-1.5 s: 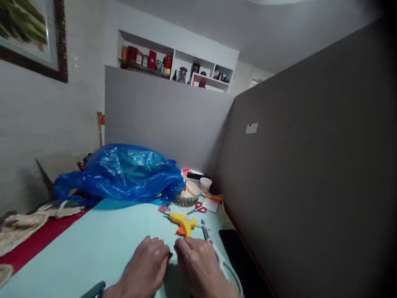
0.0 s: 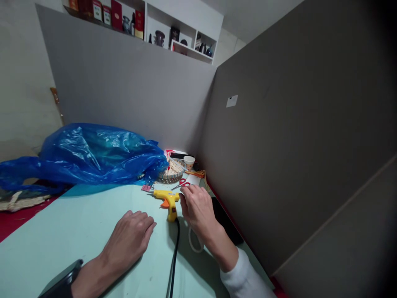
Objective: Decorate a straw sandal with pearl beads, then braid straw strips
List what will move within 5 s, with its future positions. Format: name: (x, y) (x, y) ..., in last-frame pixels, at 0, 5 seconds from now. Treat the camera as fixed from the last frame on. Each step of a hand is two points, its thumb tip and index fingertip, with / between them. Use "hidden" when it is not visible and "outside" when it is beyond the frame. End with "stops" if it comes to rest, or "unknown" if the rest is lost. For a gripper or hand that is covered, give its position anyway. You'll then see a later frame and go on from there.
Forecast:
left hand: (153, 221)/(152, 232) (123, 194)/(127, 188)
right hand: (182, 194)/(181, 196) (164, 177)/(161, 173)

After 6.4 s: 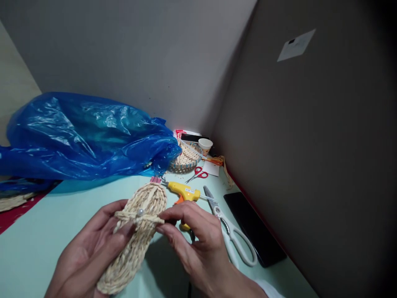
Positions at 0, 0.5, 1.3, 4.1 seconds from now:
small woven straw sandal with a pearl bead: (134, 238) (129, 240) (115, 228) (103, 229)
left hand: (137, 222)/(128, 197) (148, 229)/(135, 205) (132, 221)/(126, 205) (130, 216)/(110, 193)
right hand: (159, 226)/(159, 225) (155, 231)/(152, 231) (197, 211)/(207, 224) unknown

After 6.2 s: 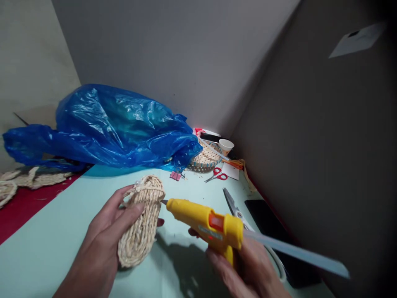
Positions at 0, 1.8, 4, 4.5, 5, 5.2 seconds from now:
small woven straw sandal with a pearl bead: (141, 221) (135, 247) hidden hidden hidden (134, 250)
yellow hot glue gun: (210, 225) (191, 215) hidden (199, 213) (201, 208) (197, 209)
left hand: (151, 199)/(142, 185) (139, 200)/(137, 203) unknown
right hand: (212, 257)/(204, 230) (192, 227)/(194, 227) unknown

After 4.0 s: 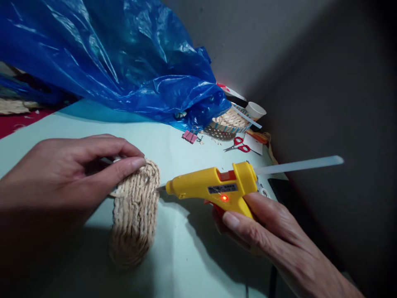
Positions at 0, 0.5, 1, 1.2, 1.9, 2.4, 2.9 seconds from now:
small woven straw sandal with a pearl bead: hidden hidden hidden (134, 216) (133, 215) (135, 216) (135, 207)
yellow hot glue gun: hidden (228, 184) (239, 178) (237, 178) (243, 177) (245, 176) (383, 171)

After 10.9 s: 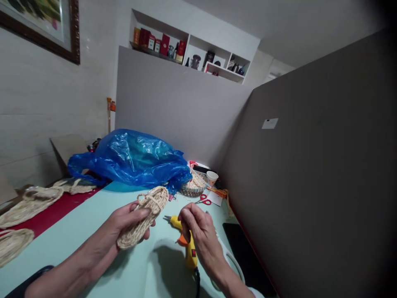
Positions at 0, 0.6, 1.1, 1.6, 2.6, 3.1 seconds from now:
small woven straw sandal with a pearl bead: (143, 218) (160, 219) (158, 222) (159, 222) (162, 227) (157, 224)
left hand: (153, 207)/(153, 207) (167, 217)/(164, 204) (167, 224)/(160, 208) (164, 230)/(161, 210) (172, 229)/(168, 229) (166, 222)/(166, 214)
right hand: (183, 206)/(184, 226) (175, 221)/(171, 217) (174, 226)/(170, 222) (172, 225)/(168, 223) (169, 220)/(166, 227) (174, 217)/(173, 221)

